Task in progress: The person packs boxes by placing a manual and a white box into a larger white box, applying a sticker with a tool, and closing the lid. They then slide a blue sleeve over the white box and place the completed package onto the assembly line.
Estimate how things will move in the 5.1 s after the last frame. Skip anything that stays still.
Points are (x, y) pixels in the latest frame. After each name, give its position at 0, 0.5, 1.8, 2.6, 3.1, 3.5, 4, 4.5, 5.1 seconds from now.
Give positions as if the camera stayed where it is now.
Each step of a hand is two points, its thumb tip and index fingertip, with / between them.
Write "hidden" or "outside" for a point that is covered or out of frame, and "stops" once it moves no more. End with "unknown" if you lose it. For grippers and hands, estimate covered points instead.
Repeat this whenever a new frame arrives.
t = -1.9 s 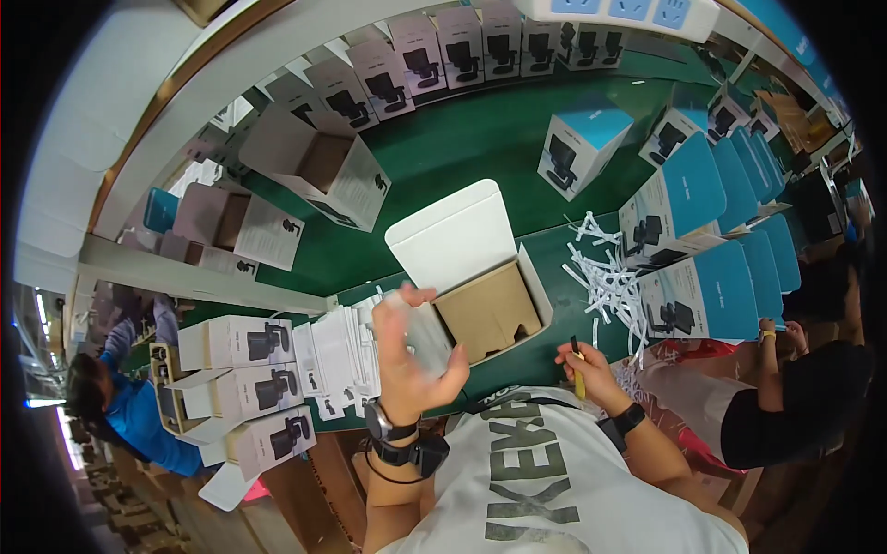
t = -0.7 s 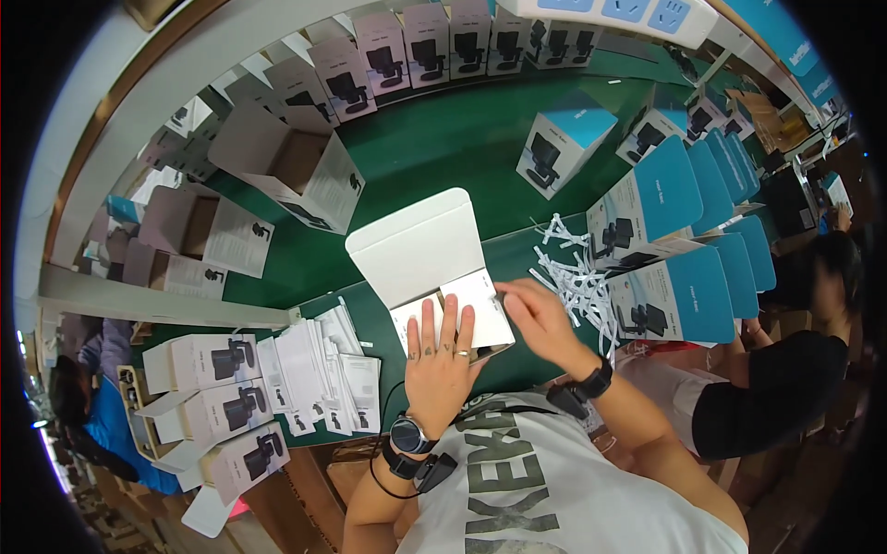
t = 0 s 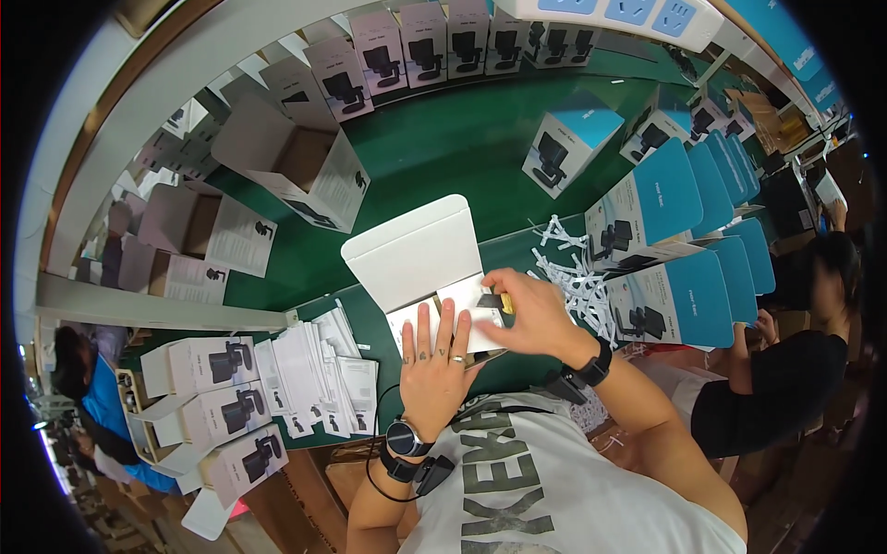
white product box with blue lid: (435, 305) (424, 308) (400, 325) (379, 329) (379, 354) (367, 365) (375, 347) (374, 343) (389, 370)
yellow-handled knife tool: (500, 301) (472, 303) (505, 285) (493, 348) (503, 367) (480, 389) hidden hidden hidden
left hand: (477, 365)/(464, 314) (469, 368)/(459, 334) (439, 372)/(434, 338) (437, 395)/(415, 342) (410, 394)/(403, 369) (381, 387)/(359, 360) (386, 389)/(373, 370) (422, 384)/(408, 334) (387, 395)/(385, 337)
right hand: (487, 314)/(493, 296) (476, 309)/(475, 291) (489, 284)/(496, 271) (468, 281)/(445, 271) (466, 375)/(466, 351) (451, 396)/(442, 354) (448, 377)/(442, 350) (440, 385)/(431, 360) (437, 373)/(433, 352)

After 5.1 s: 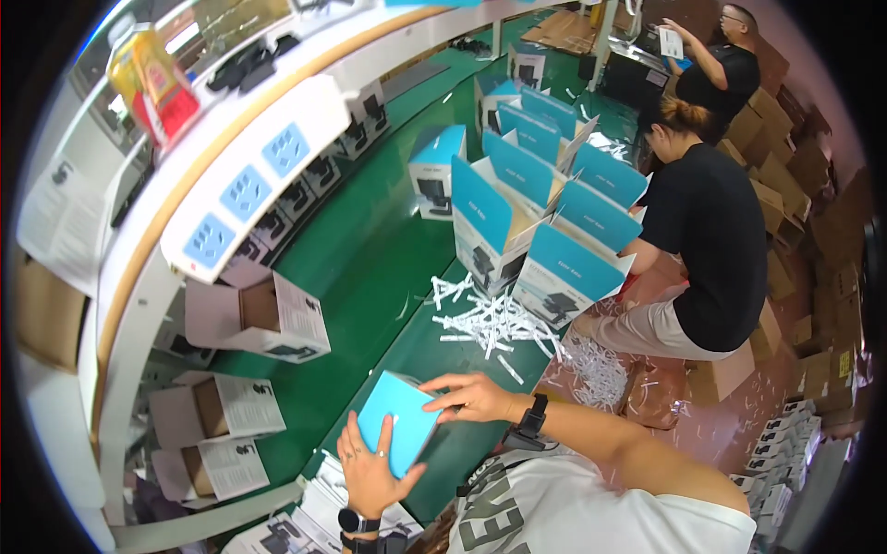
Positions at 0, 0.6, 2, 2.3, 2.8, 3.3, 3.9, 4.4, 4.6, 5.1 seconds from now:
white product box with blue lid: (399, 421) (378, 238) hidden (382, 238) stops
white product box with blue lid: (270, 316) (270, 316) (388, 330) (394, 399) (406, 408) stops
yellow-handled knife tool: hidden (537, 391) hidden hidden hidden hidden hidden (487, 384) (458, 383) (440, 353)
folded white paper manual: hidden hidden hidden (326, 524) (320, 529) (354, 464) (375, 472) hidden hidden hidden
left hand: (420, 462)/(388, 420) (379, 255)/(355, 233) (338, 525)/(314, 525) (325, 533)/(320, 536) (337, 532)/(265, 516) (373, 472)/(326, 465) (385, 472)/(348, 462) (414, 462)/(367, 450) (428, 444)/(375, 429) (453, 434)/(414, 397)
right hand: (441, 422)/(427, 408) (520, 374)/(509, 381) (416, 320)/(423, 317) (439, 393)/(439, 372) (447, 397)/(445, 374) (447, 400)/(444, 378) (449, 404)/(443, 375) (453, 393)/(445, 370) (437, 400)/(432, 375) (428, 360)/(430, 351)

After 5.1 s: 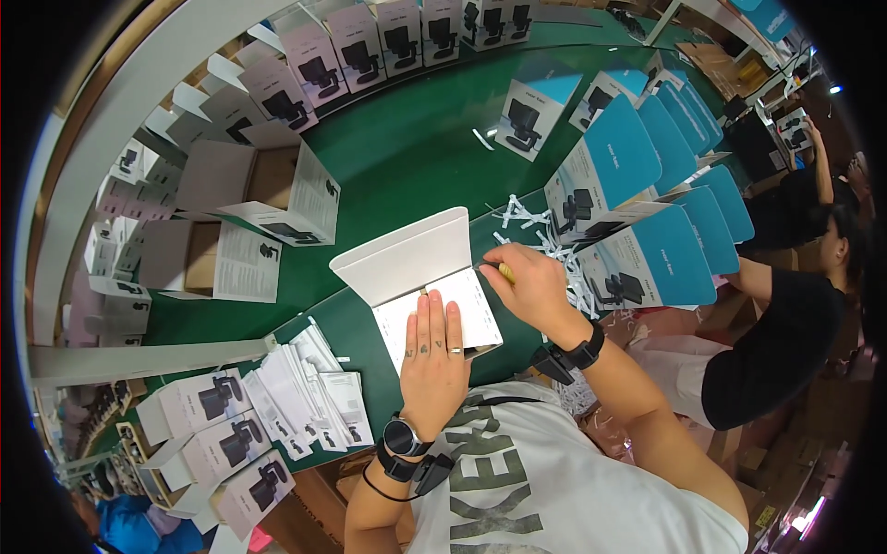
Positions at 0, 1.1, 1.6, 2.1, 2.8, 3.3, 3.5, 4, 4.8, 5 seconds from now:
white product box with blue lid: (432, 307) (435, 303) (421, 304) (425, 305) (416, 313) (405, 334) (408, 323) (409, 323) (401, 323) (398, 320)
yellow-handled knife tool: (502, 270) (560, 278) (481, 303) (396, 330) (507, 280) (484, 366) (483, 364) (483, 373) (488, 319) (489, 306)
left hand: (466, 359)/(451, 302) (469, 361)/(462, 305) (462, 373)/(462, 340) (462, 376)/(462, 352) (444, 376)/(448, 337) (396, 391)/(370, 362) (399, 382)/(379, 362) (395, 384)/(383, 365) (421, 373)/(411, 310) (417, 372)/(406, 309)
right hand: (487, 270)/(493, 262) (530, 292)/(535, 279) (400, 318)/(397, 309) (385, 336)/(386, 326) (483, 248)/(474, 229) (458, 377)/(445, 343) (457, 361)/(447, 337) (461, 361)/(450, 342) (450, 364)/(440, 352) (445, 360)/(438, 349)

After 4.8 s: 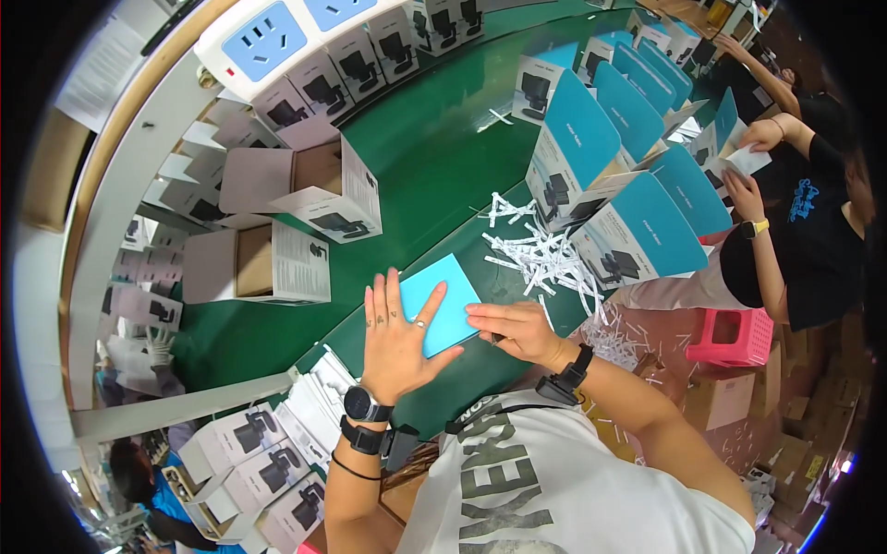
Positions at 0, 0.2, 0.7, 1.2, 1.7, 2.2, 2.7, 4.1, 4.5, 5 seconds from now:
white product box with blue lid: (432, 307) (428, 306) (446, 302) (415, 123) (441, 122) stops
white product box with blue lid: (322, 187) (322, 187) (322, 187) (322, 187) (339, 197) (402, 304) (419, 319) (417, 297) stops
yellow-handled knife tool: (510, 287) (508, 275) (504, 248) (569, 341) (536, 311) hidden hidden (492, 271) (492, 268) (490, 287)
folded white paper manual: hidden hidden hidden hidden hidden (269, 465) (305, 435) hidden hidden hidden
left hand: (459, 347)/(443, 284) (456, 346)/(438, 283) (456, 346)/(427, 283) (446, 148)/(409, 118) (363, 240)/(365, 228) (366, 392)/(369, 367) (311, 445)/(290, 445) (481, 348)/(447, 300) unknown
right hand: (484, 335)/(473, 322) (479, 332)/(472, 320) (482, 248)/(474, 241) (561, 312)/(554, 312) (519, 294)/(513, 287) (452, 271)/(448, 244) (494, 316)/(492, 289) (480, 274)/(480, 266) (474, 278)/(478, 270) (475, 300)/(476, 282)

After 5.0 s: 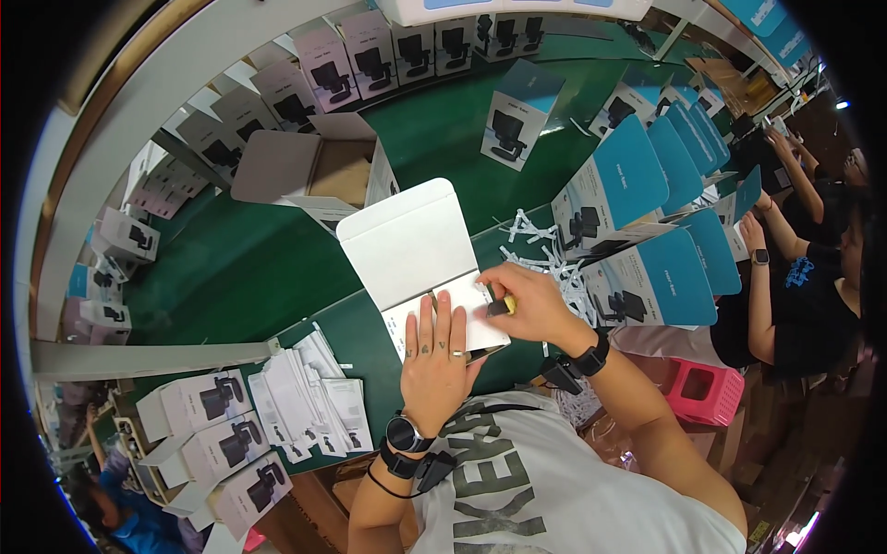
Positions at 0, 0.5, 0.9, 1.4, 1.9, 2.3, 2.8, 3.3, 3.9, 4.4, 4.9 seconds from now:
white product box with blue lid: (437, 302) (441, 302) (436, 293) (432, 294) (435, 310) (435, 328) (440, 327) (439, 325) (440, 313) stops
yellow-handled knife tool: (503, 303) (495, 297) (488, 291) (418, 323) (521, 281) (492, 329) (421, 347) hidden hidden hidden hidden
left hand: (479, 360)/(458, 310) (473, 361)/(467, 322) (469, 366)/(467, 338) (457, 367)/(460, 338) (468, 367)/(458, 328) (442, 374)/(436, 358) (435, 380)/(433, 362) (425, 373)/(404, 344) (441, 362)/(421, 340) (453, 372)/(439, 332) (477, 355)/(480, 298)
right hand: (484, 312)/(490, 293) (495, 299)/(489, 275) (411, 318)/(408, 309) (417, 323)/(416, 307) (508, 258)/(493, 237) (476, 347)/(465, 329) (401, 368)/(400, 356) (477, 294)/(482, 279) (504, 338)/(497, 323) (507, 351)/(499, 334) (503, 345)/(498, 333)

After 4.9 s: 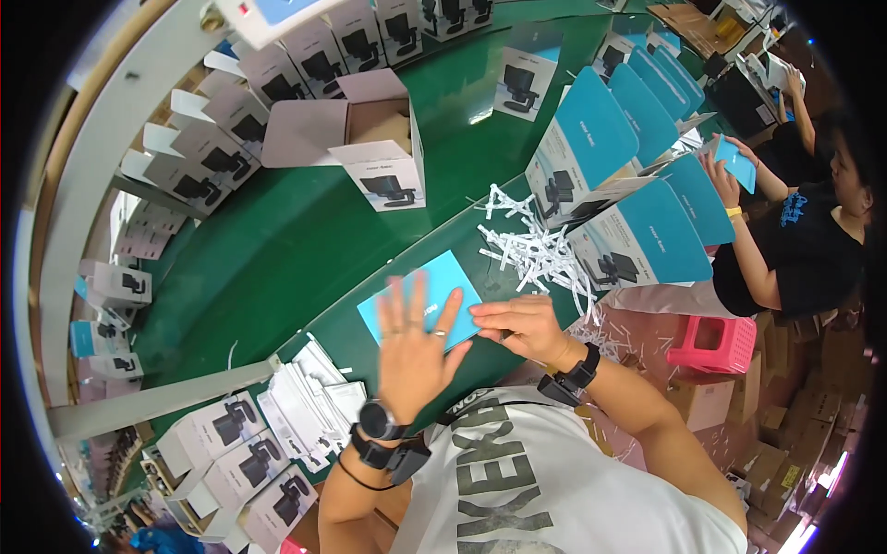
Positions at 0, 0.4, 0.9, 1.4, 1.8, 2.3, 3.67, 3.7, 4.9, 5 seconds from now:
white product box with blue lid: (423, 305) (415, 290) (287, 218) (303, 203) stops
white product box with blue lid: (377, 143) (377, 143) (397, 134) (438, 256) (407, 305) (407, 305) (404, 291) stops
yellow-handled knife tool: hidden (501, 275) (470, 301) (439, 326) (507, 383) (525, 376) (482, 255) (482, 255) (455, 265) (447, 270)
folded white paper manual: hidden hidden hidden (285, 425) (268, 415) (304, 466) hidden hidden hidden hidden
left hand: (463, 346)/(454, 288) (416, 341)/(393, 273) (302, 228)/(288, 225) (300, 422)/(274, 422) (275, 414)/(222, 412) (332, 465)/(240, 491) (466, 342)/(428, 285) (466, 342)/(428, 285) (455, 346)/(445, 319) (456, 350)/(446, 325)
right hand: (490, 332)/(481, 320) (475, 281)/(467, 270) (431, 158)/(431, 147) (421, 330)/(434, 319) (476, 367)/(472, 377) (501, 366)/(506, 380) (466, 258)/(468, 247) (466, 258)/(468, 247) (377, 306)/(379, 296) (374, 320)/(374, 310)

